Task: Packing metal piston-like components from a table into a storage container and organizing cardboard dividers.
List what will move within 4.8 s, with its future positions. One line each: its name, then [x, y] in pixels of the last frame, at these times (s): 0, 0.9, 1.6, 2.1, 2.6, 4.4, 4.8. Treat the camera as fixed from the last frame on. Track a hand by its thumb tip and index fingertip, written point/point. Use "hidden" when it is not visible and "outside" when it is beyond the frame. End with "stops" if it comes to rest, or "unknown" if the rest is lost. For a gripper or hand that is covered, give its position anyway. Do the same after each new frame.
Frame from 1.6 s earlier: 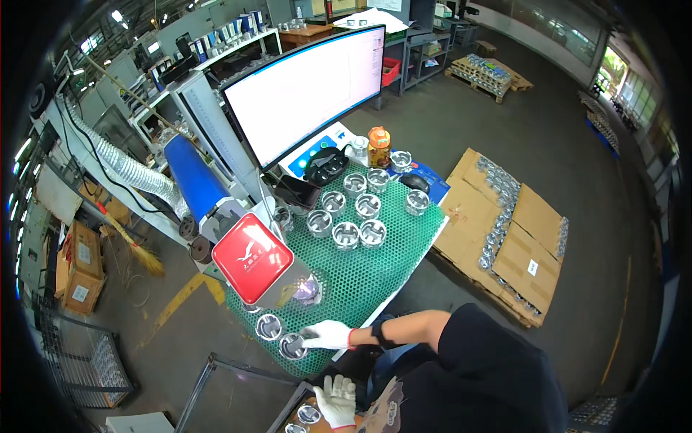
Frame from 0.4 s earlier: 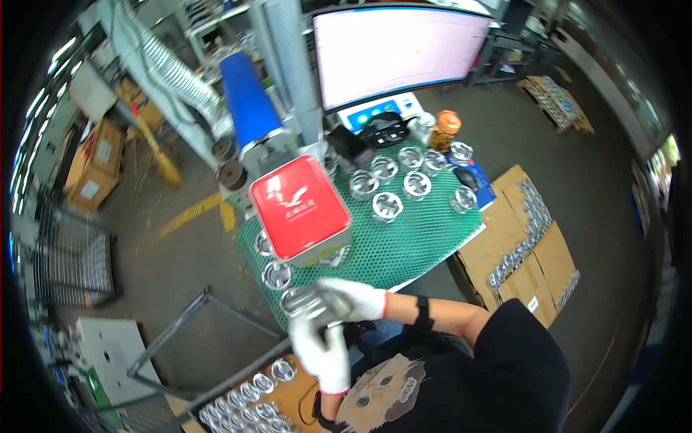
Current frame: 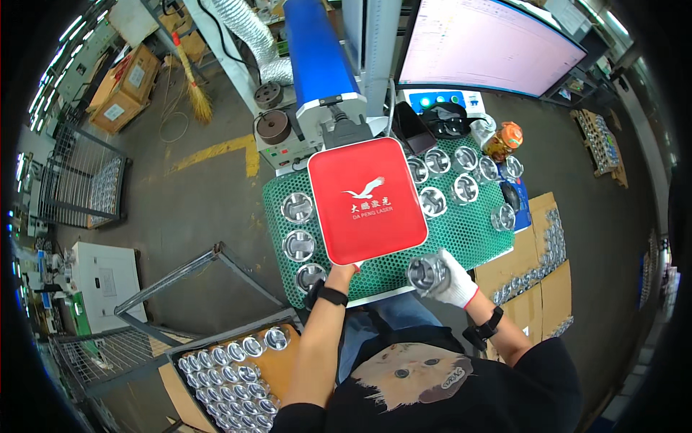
silver metal piston: [351, 301] [312, 376] [349, 343] [348, 269] [349, 275] stops
silver metal piston: [426, 274] hidden [369, 227] [369, 227] [369, 227] [305, 302] [309, 371]
left hand: [372, 235]/[363, 217] [309, 362]/[315, 360] [342, 330]/[347, 324] [309, 304]/[335, 302] [323, 310]/[345, 310] [316, 304]/[299, 281] [313, 366]/[299, 356]
right hand: [441, 249]/[419, 258] [353, 225]/[346, 206] [367, 333]/[358, 311] [357, 267]/[356, 261] [419, 208]/[423, 204] [368, 221]/[359, 209] [353, 227]/[343, 206]

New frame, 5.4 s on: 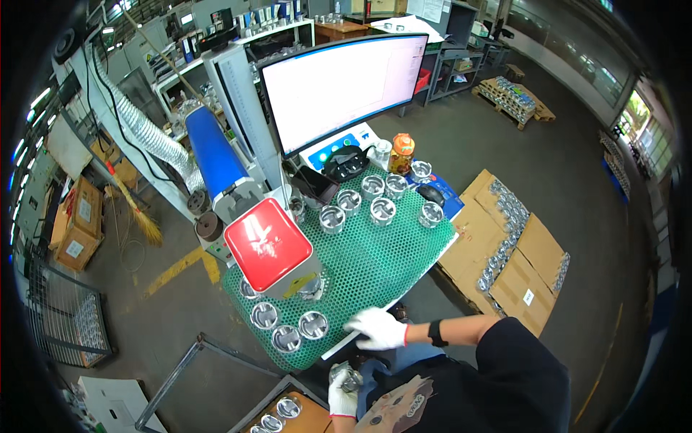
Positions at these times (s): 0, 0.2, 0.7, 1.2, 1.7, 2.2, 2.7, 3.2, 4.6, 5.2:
silver metal piston: [349, 380] [367, 368] [337, 304] [338, 305] [338, 305] [338, 305] [338, 305] [338, 305] [338, 305] [341, 300]
silver metal piston: [311, 286] [311, 286] [311, 286] [311, 286] [311, 286] [291, 291] [269, 296] [323, 414] [344, 339] [342, 338]
silver metal piston: [383, 211] [383, 211] [383, 211] [384, 217] [359, 337] [363, 294] hidden hidden [309, 275] [309, 275]
left hand: [342, 373]/[339, 366] [357, 358]/[362, 352] [320, 357]/[337, 353] [318, 353]/[333, 347] [367, 364]/[346, 352] [346, 308]/[322, 294] [282, 295]/[267, 288] [318, 410]/[310, 407] [321, 345]/[347, 335] [323, 349]/[330, 345]
right hand: [362, 344]/[349, 327] [374, 360]/[357, 348] [340, 305]/[337, 294] [379, 225]/[380, 225] [355, 323]/[348, 325] [365, 269]/[351, 286] [334, 274]/[330, 251] [307, 290]/[295, 285] [351, 333]/[346, 318] [343, 325]/[326, 322]

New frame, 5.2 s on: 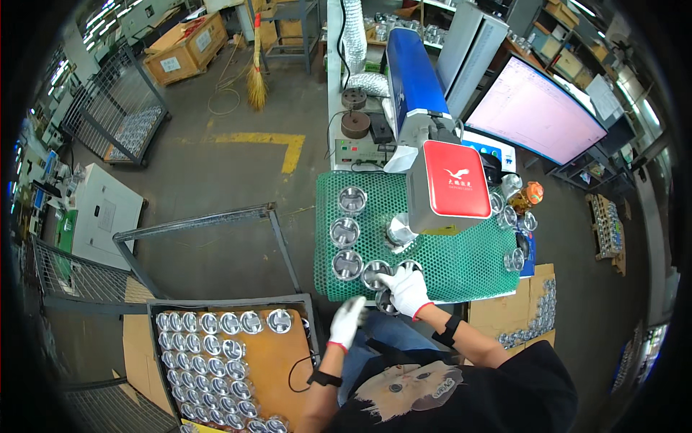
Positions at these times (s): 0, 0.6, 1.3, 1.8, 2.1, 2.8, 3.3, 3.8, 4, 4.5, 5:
silver metal piston: [347, 265] [347, 271] hidden hidden hidden [470, 424] [477, 419] [479, 418] [484, 412] hidden hidden
silver metal piston: [345, 232] [339, 235] hidden hidden hidden [483, 407] [487, 403] [487, 403] [490, 398] [479, 408] [488, 408]
silver metal piston: [351, 200] [351, 200] hidden hidden hidden [492, 416] [494, 412] [494, 410] [498, 406] stops
silver metal piston: [376, 275] [430, 290] [460, 327] [469, 392] outside outside [505, 407] [507, 402] stops
silver metal piston: [409, 271] [457, 287] [482, 338] [477, 408] outside outside [505, 421] [514, 397] stops
silver metal piston: [388, 301] [442, 313] [462, 353] [463, 417] outside outside [505, 412] [517, 407] [512, 412] [503, 415] [514, 416]
left hand: [361, 298]/[364, 299] [346, 264]/[355, 254] [340, 220]/[332, 219] [385, 323]/[380, 315] [437, 384]/[440, 379] [472, 419]/[480, 414] [478, 415]/[482, 411] [480, 413]/[484, 410] [486, 406]/[489, 404] [471, 415]/[475, 414] [476, 418]/[480, 416]
right hand: [392, 291]/[381, 277] [443, 308]/[431, 296] [453, 355]/[455, 338] [455, 406]/[461, 395] outside outside [496, 413]/[499, 410] [502, 407]/[508, 404] [496, 417]/[501, 412] [483, 425]/[490, 417] [497, 429]/[500, 421]

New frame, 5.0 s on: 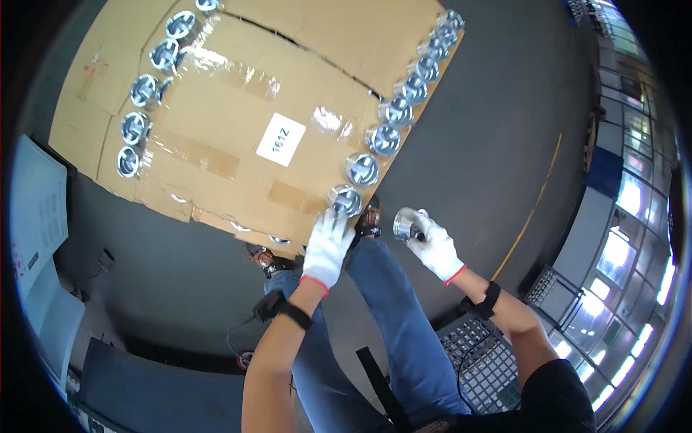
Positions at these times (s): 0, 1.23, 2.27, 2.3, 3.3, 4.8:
silver metal piston: [408, 225] outside [489, 28] [489, 28] hidden hidden
left hand: [339, 244]/[352, 226] [322, 138]/[269, 107] [397, 300]/[381, 294] [396, 311]/[380, 305] outside/[356, 431] outside
right hand: [415, 239]/[407, 212] [421, 14]/[414, 11] [463, 227]/[461, 220] [480, 244]/[478, 237] [274, 288]/[260, 270] outside

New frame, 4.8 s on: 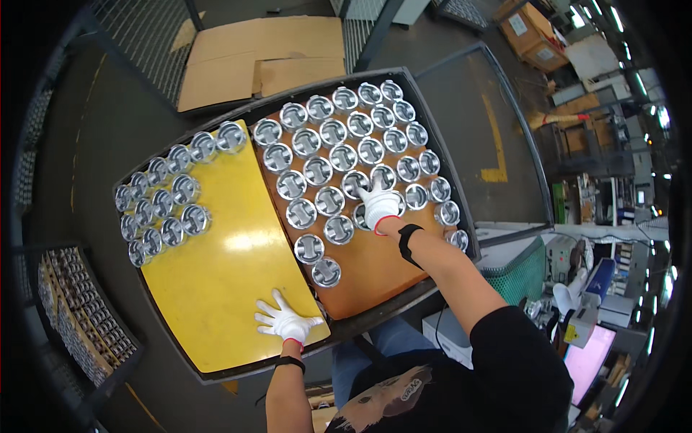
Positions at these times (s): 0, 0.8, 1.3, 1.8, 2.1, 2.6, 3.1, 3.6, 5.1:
bunch of four silver pistons: [374, 198] [386, 233] [475, 346] [509, 357] [518, 360] stops
bunch of silver pistons: hidden hidden hidden hidden hidden hidden [430, 216] [421, 207] [421, 235]
left hand: [322, 322]/[272, 292] [305, 314]/[261, 281] [277, 289]/[247, 265] [356, 298]/[331, 271] [335, 312]/[306, 289] [302, 314]/[266, 301] [334, 318]/[298, 305] [328, 329]/[291, 329] [295, 317]/[275, 305]
right hand: [375, 209]/[363, 192] [374, 240]/[375, 233] [457, 358]/[462, 342] [501, 357]/[509, 354] [514, 341]/[524, 335] [429, 250]/[437, 247] [413, 236]/[418, 224] [403, 219]/[411, 196] [412, 240]/[409, 222]

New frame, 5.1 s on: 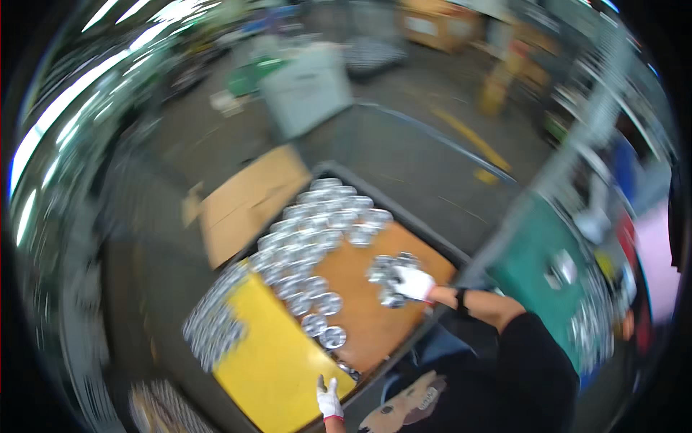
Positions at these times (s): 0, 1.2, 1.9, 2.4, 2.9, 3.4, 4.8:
silver metal piston: [562, 268] [562, 268] [562, 268] [562, 268] [527, 284] [487, 298] [513, 294]
bunch of silver pistons: [394, 278] [567, 313] stops
silver metal piston: hidden [561, 327] [551, 313] [561, 301] [581, 309] [557, 270] [575, 266]
left hand: [334, 381]/[319, 377] [526, 319]/[534, 337] [518, 329]/[511, 305] [539, 326]/[540, 293] [556, 255]/[553, 262] [490, 310]/[479, 286] [517, 306]/[500, 276]
right hand: [391, 286]/[386, 273] [554, 329]/[558, 316] [551, 313]/[542, 309] [542, 318]/[553, 286] [583, 309]/[571, 302] [543, 284]/[557, 266] [521, 315]/[515, 300]

